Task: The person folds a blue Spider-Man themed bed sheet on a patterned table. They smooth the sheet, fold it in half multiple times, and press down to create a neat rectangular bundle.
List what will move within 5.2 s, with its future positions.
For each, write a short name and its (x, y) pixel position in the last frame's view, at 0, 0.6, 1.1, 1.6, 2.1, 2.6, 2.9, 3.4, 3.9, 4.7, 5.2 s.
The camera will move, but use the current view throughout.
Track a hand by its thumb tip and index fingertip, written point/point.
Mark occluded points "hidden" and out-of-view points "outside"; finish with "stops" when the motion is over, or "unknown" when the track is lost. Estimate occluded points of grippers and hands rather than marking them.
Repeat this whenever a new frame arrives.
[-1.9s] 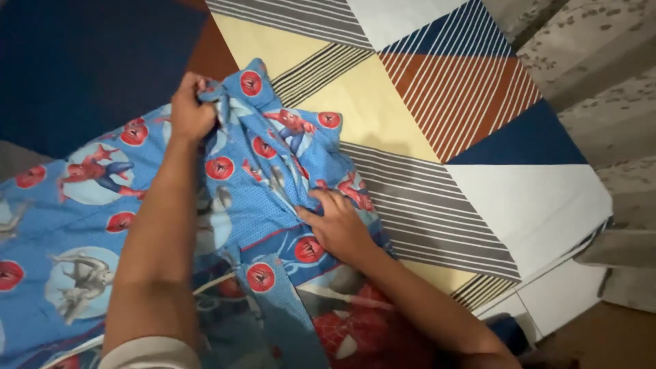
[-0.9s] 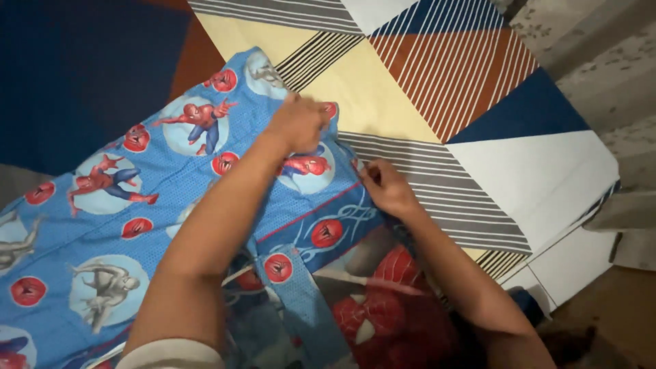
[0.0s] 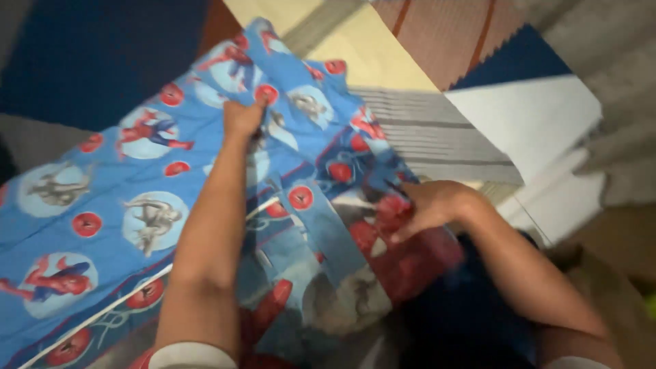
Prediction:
blue Spider-Man bed sheet: (190, 246) (225, 203) (237, 201) (233, 193) (230, 203) (211, 224) (199, 243) (175, 273) (212, 265) (198, 261) (194, 254)
left hand: (266, 97)/(246, 102) (375, 162)/(394, 149) (318, 167)/(324, 157) (368, 176)/(385, 146) (387, 183)/(377, 171) (309, 135)/(313, 119) (265, 103)/(264, 108) (179, 187)/(184, 186) (143, 135)/(152, 145) (149, 133)/(163, 140) (132, 126)/(133, 134)
right hand: (391, 240)/(397, 194) (416, 221)/(427, 214) (372, 277)/(377, 263) (413, 226)/(434, 214) (410, 207)/(416, 201) (373, 260)/(373, 248) (374, 283)/(366, 270) (230, 266)/(246, 250) (133, 133)/(134, 122) (214, 232)/(191, 194) (358, 294)/(339, 262)

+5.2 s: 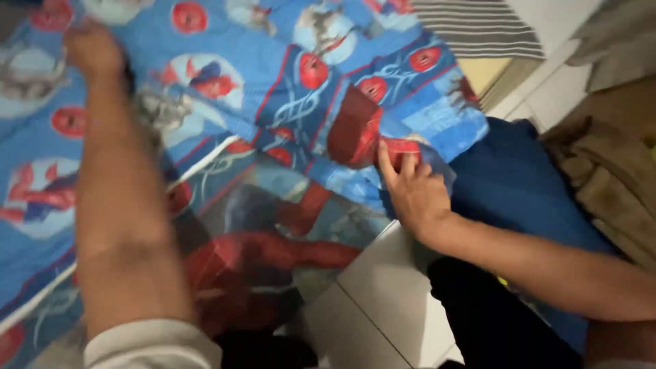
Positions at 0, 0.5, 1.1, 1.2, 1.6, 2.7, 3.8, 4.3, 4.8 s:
blue Spider-Man bed sheet: (205, 164) (204, 161) (193, 174) (188, 172) (183, 162) (234, 119) (208, 131) (213, 139) (222, 152)
left hand: (81, 15)/(82, 30) outside/(24, 3) (44, 15)/(46, 20) (22, 10)/(22, 13) (82, 11)/outside outside outside (115, 12)/(102, 82) (82, 31)/(59, 73)
right hand: (404, 175)/(382, 145) (445, 255)/(414, 234) (312, 307)/(276, 279) (316, 313)/(280, 287) (333, 242)/(338, 234) outside outside outside outside

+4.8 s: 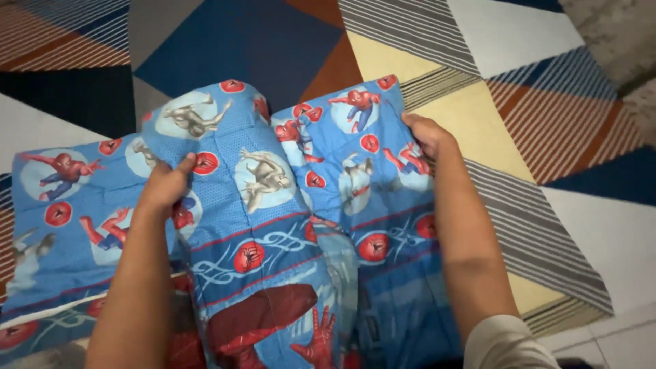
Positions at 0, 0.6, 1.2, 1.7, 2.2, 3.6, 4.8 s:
blue Spider-Man bed sheet: (246, 256) (258, 242) (263, 231) (257, 233) (260, 240) (309, 214) (263, 246)
left hand: (199, 151)/(176, 163) (433, 166)/(426, 157) (412, 176)/(405, 166) (383, 117)/(379, 108) (378, 69)/(363, 81) (363, 49)/(351, 47) (275, 126)/(248, 103)
right hand: (399, 110)/(399, 115) (448, 250)/(446, 254) (486, 314)/(478, 312) (482, 337)/(482, 365) (474, 320)/(479, 324) (523, 353)/outside (320, 363)/(331, 343)

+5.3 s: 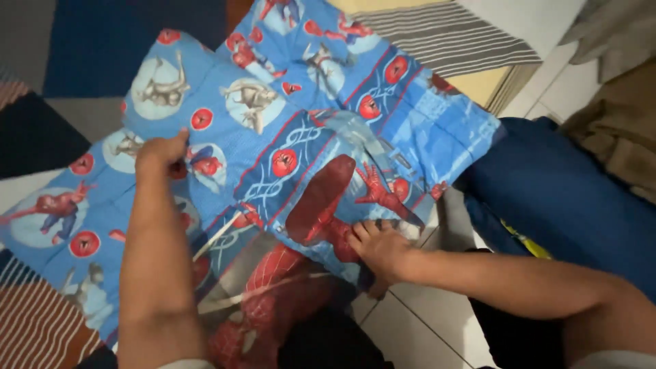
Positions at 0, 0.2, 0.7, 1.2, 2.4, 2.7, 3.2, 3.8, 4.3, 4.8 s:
blue Spider-Man bed sheet: (251, 200) (250, 191) (270, 182) (306, 135) (278, 191) stops
left hand: (203, 132)/(179, 154) (211, 138)/(215, 163) (214, 80)/(214, 87) outside (279, 133)/(246, 121) (127, 237)/(90, 248) (156, 159)/(123, 166) (112, 153)/(81, 167) (97, 161)/(66, 178) (185, 160)/(163, 145)
right hand: (375, 300)/(350, 237) (354, 255)/(349, 233) (421, 193)/(413, 176) (515, 133)/(513, 130) (389, 123)/(388, 92) (370, 111)/(386, 90) (279, 120)/(272, 93) (258, 16)/outside outside (177, 166)/(165, 148)

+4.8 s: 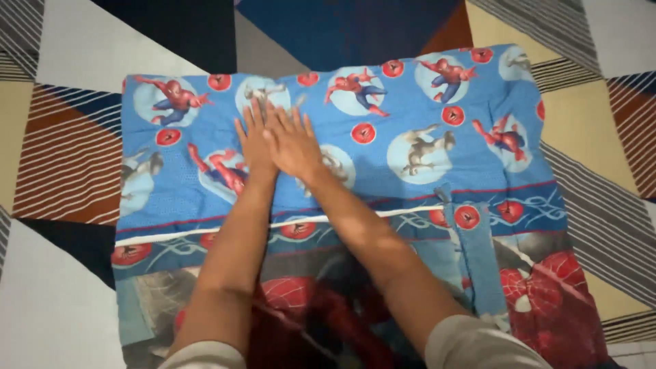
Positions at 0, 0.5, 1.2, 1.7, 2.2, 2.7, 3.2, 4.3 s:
left hand: (275, 130)/(270, 104) (280, 121)/(262, 97) (275, 118)/(256, 93) (255, 139)/(232, 116) (162, 163)/(138, 143) (215, 157)/(177, 131) (343, 197)/(337, 162) (336, 219)/(315, 187)
right hand: (265, 133)/(270, 110) (358, 102)/(371, 77) (502, 84)/(508, 76) (481, 110)/(500, 100) (338, 163)/(353, 132) (418, 173)/(435, 151) (475, 174)/(485, 150) (340, 207)/(347, 176)

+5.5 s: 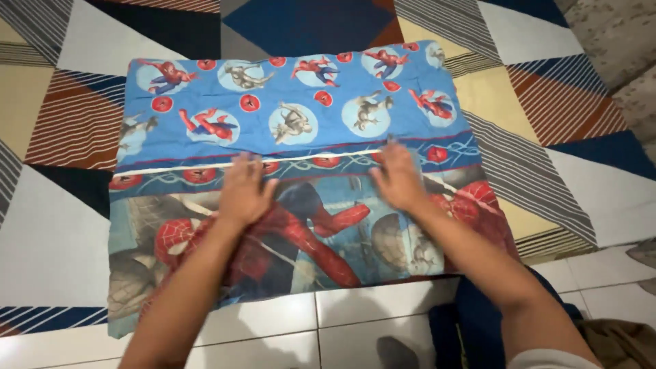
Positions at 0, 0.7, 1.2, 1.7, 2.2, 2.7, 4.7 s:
left hand: (276, 180)/(259, 159) (466, 264)/(468, 231) (366, 220)/(358, 185) (167, 254)/(142, 233) (194, 242)/(177, 217) (127, 241)/(100, 232) (35, 245)/(20, 242)
right hand: (371, 171)/(381, 149) (464, 217)/(470, 197) (398, 203)/(404, 174) (317, 186)/(330, 158) (301, 246)/(289, 207) (411, 186)/(427, 161) (559, 156)/(558, 150)

